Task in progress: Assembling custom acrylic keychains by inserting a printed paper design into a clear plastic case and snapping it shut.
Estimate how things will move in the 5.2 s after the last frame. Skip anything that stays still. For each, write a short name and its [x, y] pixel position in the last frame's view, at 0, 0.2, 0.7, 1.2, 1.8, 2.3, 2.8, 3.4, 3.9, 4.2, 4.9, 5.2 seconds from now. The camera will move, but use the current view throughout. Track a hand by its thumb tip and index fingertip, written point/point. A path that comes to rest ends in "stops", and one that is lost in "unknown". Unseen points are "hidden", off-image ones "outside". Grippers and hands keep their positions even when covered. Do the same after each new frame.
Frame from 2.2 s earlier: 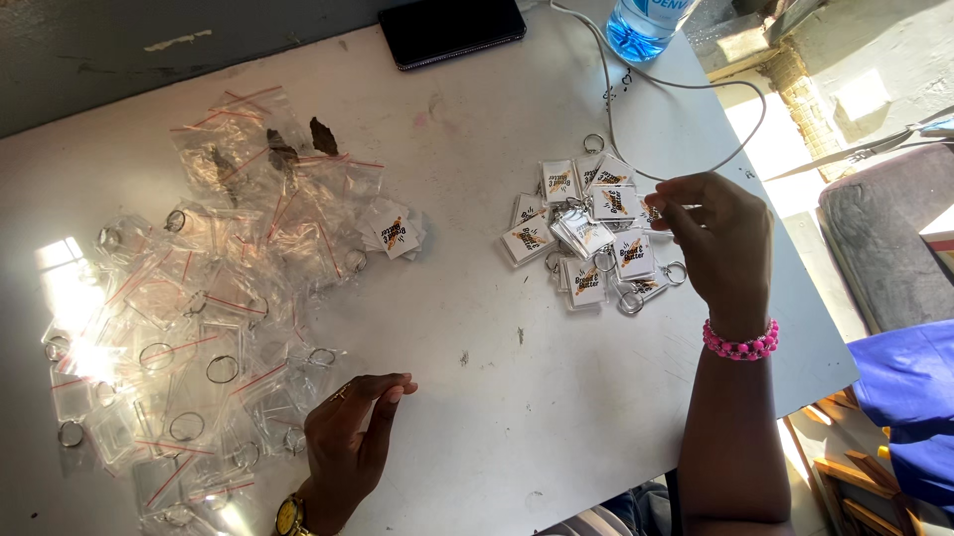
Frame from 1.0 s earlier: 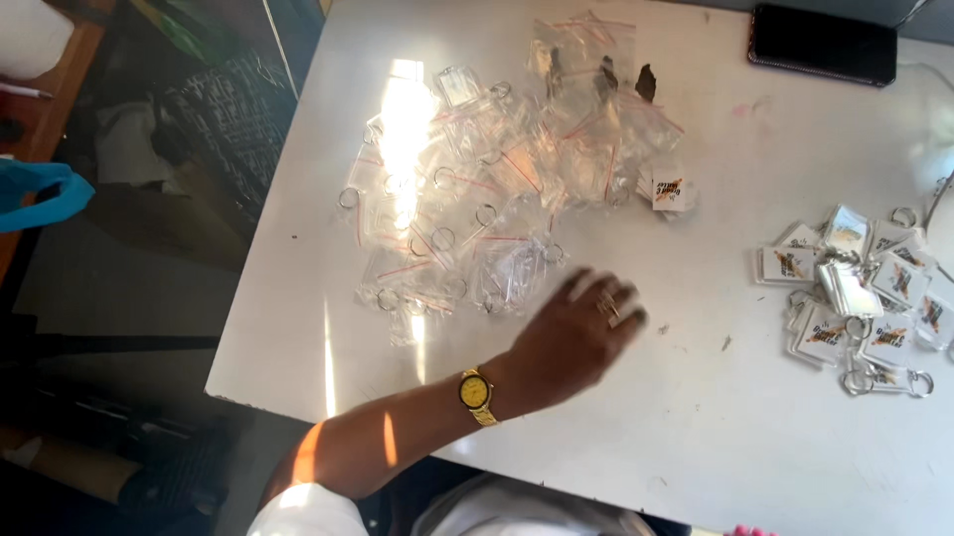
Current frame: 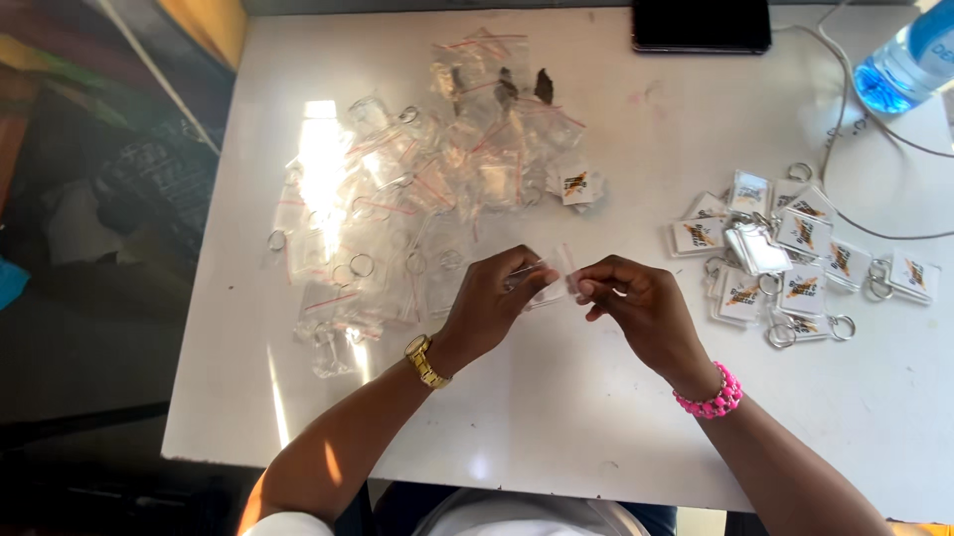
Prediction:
small clear zip bag: [546, 280] [545, 289] [553, 302] [555, 303] [546, 298] [528, 279] [524, 281] [549, 318] [546, 313] [553, 329] [554, 307] [552, 310]
clear acrylic keychain case with ring: [537, 283] [535, 291] [545, 302] [547, 304] [540, 302] [523, 283] [516, 282] hidden hidden hidden hidden hidden
stack of printed paper inserts: [575, 185] [575, 185] [575, 185] [575, 185] [574, 183] [584, 260] [597, 277] stops
left hand: [555, 276]/[545, 285] [547, 280]/[545, 284] [556, 295]/[560, 274] [563, 306]/[564, 276] [549, 286]/[542, 292] [524, 263]/[521, 268] [516, 260]/[519, 267] [535, 291]/[538, 297] [541, 291]/[545, 292] [555, 304]/[547, 309] [562, 311]/[547, 303] [550, 295]/[547, 306]
right hand: [581, 286]/[571, 283] [581, 283]/[568, 286] [570, 308]/[571, 312] [566, 317]/[573, 318] [540, 191]/[582, 130] [557, 268]/[576, 213] [575, 274]/[579, 240] [550, 326]/[558, 333] [555, 321]/[552, 325] [552, 328]/[558, 331] [555, 322]/[552, 313] [566, 309]/[556, 311]

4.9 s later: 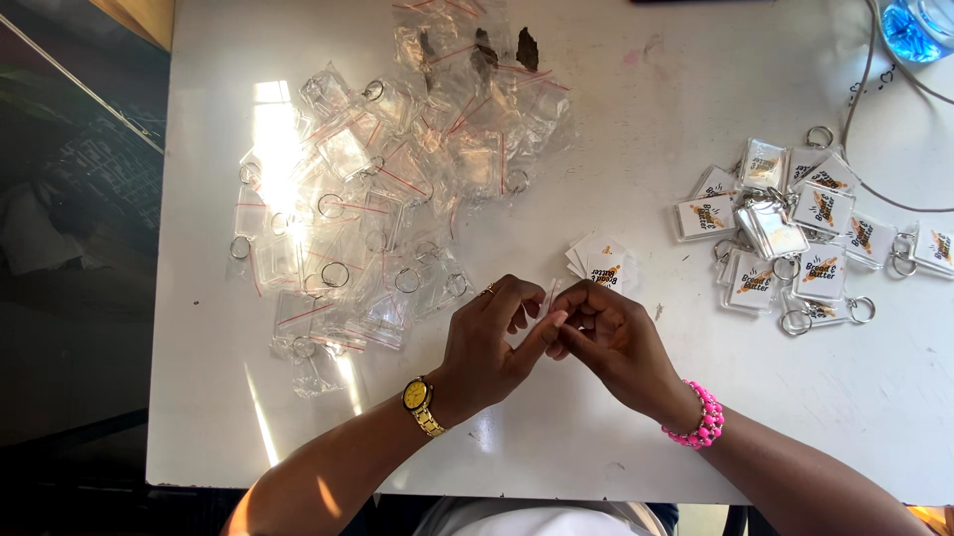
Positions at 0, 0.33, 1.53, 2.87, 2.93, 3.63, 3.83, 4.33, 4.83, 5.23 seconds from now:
small clear zip bag: [549, 305] [548, 311] [546, 327] [544, 310] [535, 308] [537, 304] [545, 304] [544, 299] [549, 279] [530, 217]
clear acrylic keychain case with ring: hidden hidden hidden [546, 312] [542, 311] [536, 304] [544, 304] [546, 298] [569, 280] [639, 245]
left hand: [558, 318]/[541, 309] [544, 302]/[541, 313] [549, 323]/[542, 332] [554, 327]/[547, 338] [557, 332]/[551, 340] [523, 321]/[540, 274] [528, 313]/[539, 266] [548, 316]/[556, 275] [513, 268]/[513, 267] [468, 228]/[469, 233]
right hand: [551, 326]/[547, 315] [562, 315]/[552, 315] [545, 334]/[550, 334] [556, 323]/[551, 324] [556, 326]/[549, 325] [563, 321]/[553, 316] [568, 310]/[561, 303] [567, 301]/[570, 303] [598, 279]/[598, 295] [674, 253]/[657, 261]

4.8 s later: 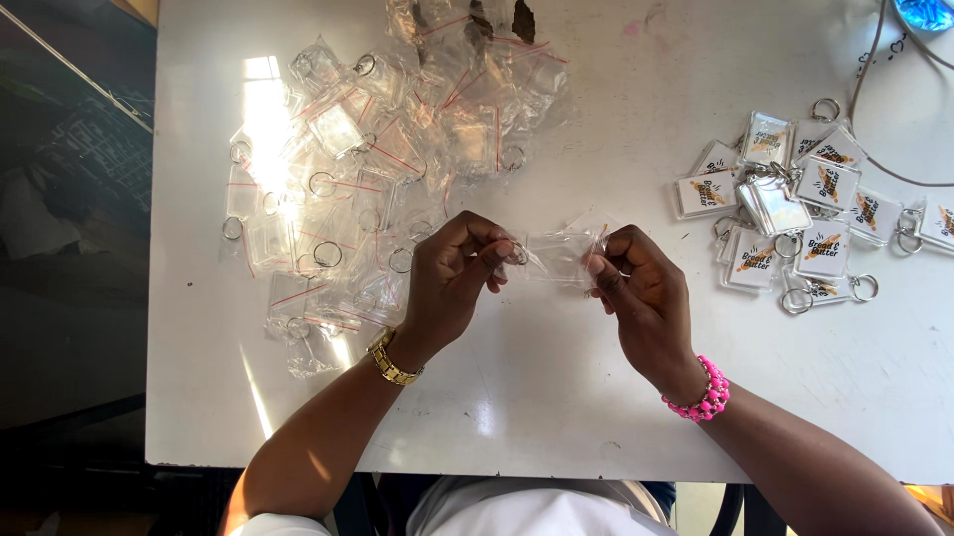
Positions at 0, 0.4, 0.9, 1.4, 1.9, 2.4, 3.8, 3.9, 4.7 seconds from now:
small clear zip bag: [543, 256] [523, 193] [481, 146] stops
clear acrylic keychain case with ring: [563, 258] [635, 221] [573, 232] [543, 263] [554, 295] [556, 305] [530, 265] stops
left hand: [506, 245]/[506, 244] [460, 204]/[462, 210] [505, 244]/[463, 183] [554, 294]/[553, 232] [560, 300]/[572, 269] [559, 305]/[578, 285] [518, 283]/[540, 212] [517, 284]/[538, 212] [506, 265]/[555, 228]
right hand: [593, 256]/[594, 273] [671, 228]/[653, 237] [595, 254]/[601, 232] [565, 284]/[563, 239] [549, 320]/[550, 256] [550, 340]/[554, 267] [562, 302]/[576, 276] [559, 304]/[573, 281] [565, 298]/[575, 294]

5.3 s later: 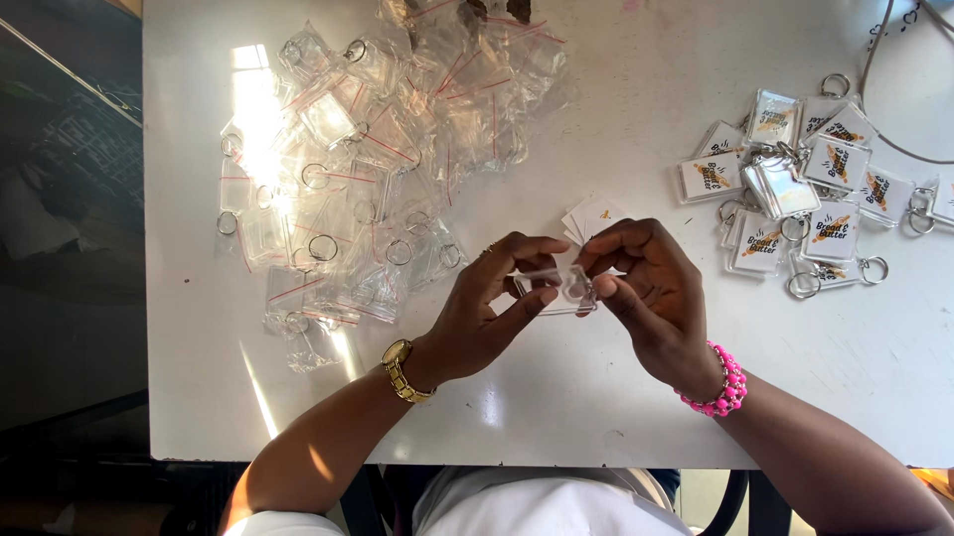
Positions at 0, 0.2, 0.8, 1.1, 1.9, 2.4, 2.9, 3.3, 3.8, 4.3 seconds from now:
clear acrylic keychain case with ring: [553, 290] [547, 280] [562, 274] [550, 270] [501, 330] [504, 359] [517, 385] [501, 358] [521, 361] [522, 337]
clear acrylic cover plate: hidden hidden hidden hidden hidden hidden hidden [514, 369] [568, 283] [568, 283]
left hand: [555, 292]/[565, 240] [550, 285]/[552, 261] [534, 275]/[530, 268] [524, 267]/[519, 264] [486, 350]/[473, 345] [479, 387]/[471, 383] [499, 412]/[505, 404] [478, 380]/[471, 376] [362, 427]/[375, 365] [371, 419]/[394, 354]
right hand: [602, 274]/[594, 251] [564, 289]/[572, 261] [588, 262]/[587, 249] [572, 274]/[573, 255] [551, 334]/[510, 319] [532, 360]/[512, 346] [535, 382]/[522, 360] [524, 349]/[550, 360] [525, 360]/[542, 377] [541, 328]/[565, 357]

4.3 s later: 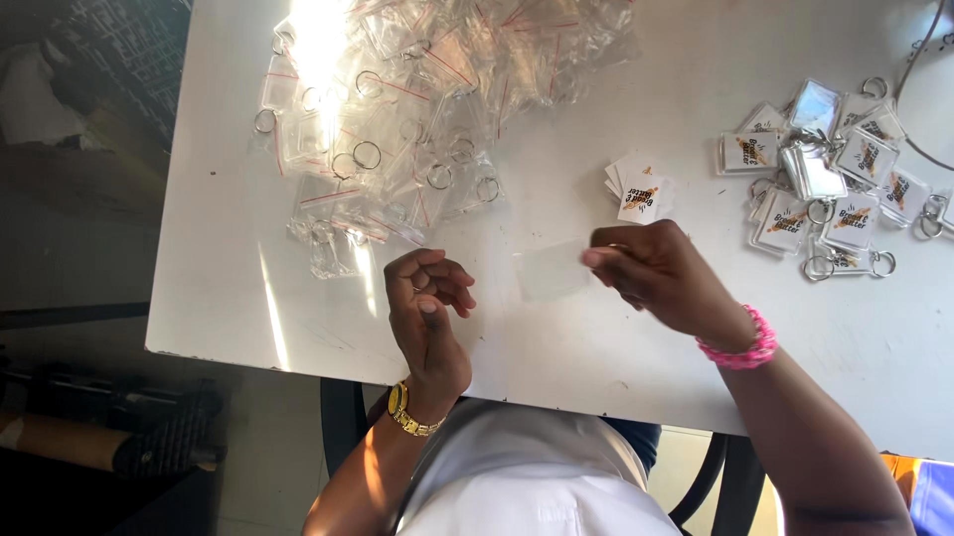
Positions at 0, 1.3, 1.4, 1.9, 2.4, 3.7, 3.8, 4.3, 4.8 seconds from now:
clear acrylic keychain case with ring: [563, 265] [574, 220] [572, 239] [580, 214] [562, 190] [557, 218] [562, 231] [592, 239] [585, 212]
stack of printed paper inserts: [638, 191] [676, 151] [673, 151] [647, 161] stops
printed paper logo insert: hidden hidden hidden hidden [663, 172] [635, 211] [635, 225] [593, 244] [587, 213]
left hand: [420, 304]/[440, 258] [569, 180]/[595, 193] [585, 199]/[617, 211] [577, 172]/[614, 158] [546, 158]/[588, 147] [529, 162]/[593, 176] [534, 172]/[589, 190] [595, 217]/[621, 210] [569, 178]/[615, 166]
right hand: [585, 256]/[601, 290] [648, 195]/[702, 120] [649, 192]/[701, 116] [642, 185]/[646, 147] [646, 176]/[652, 158] [653, 190]/[655, 185] [637, 201]/[642, 192] [606, 225]/[607, 211] [613, 221]/[609, 219]

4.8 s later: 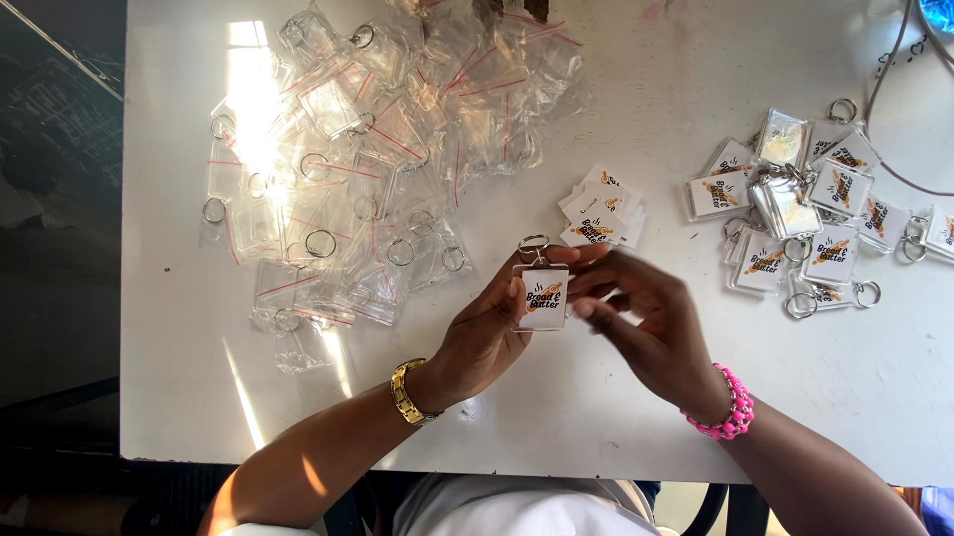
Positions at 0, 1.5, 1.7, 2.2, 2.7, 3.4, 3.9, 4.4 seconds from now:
clear acrylic keychain case with ring: [541, 298] [570, 282] [576, 288] [511, 256] [517, 268] [536, 264] [559, 275] [562, 278]
clear acrylic cover plate: hidden hidden hidden [563, 301] [558, 316] [563, 301] [563, 277] [562, 278]
printed paper logo insert: [543, 299] [570, 282] [576, 288] [511, 256] [517, 268] [536, 264] [559, 275] [562, 278]
left hand: [518, 269]/[568, 242] [559, 293]/[557, 283] [562, 297]/[561, 289] [513, 254]/[512, 250] [506, 249]/[520, 256] [514, 259]/[533, 253] [542, 290]/[559, 269] [541, 286]/[565, 269]
right hand: [572, 302]/[570, 292] [568, 300]/[572, 277] [581, 285]/[577, 279] [570, 304]/[579, 284] [570, 332]/[566, 305] [578, 303]/[580, 293] [575, 289]/[590, 299] [570, 286]/[582, 278]

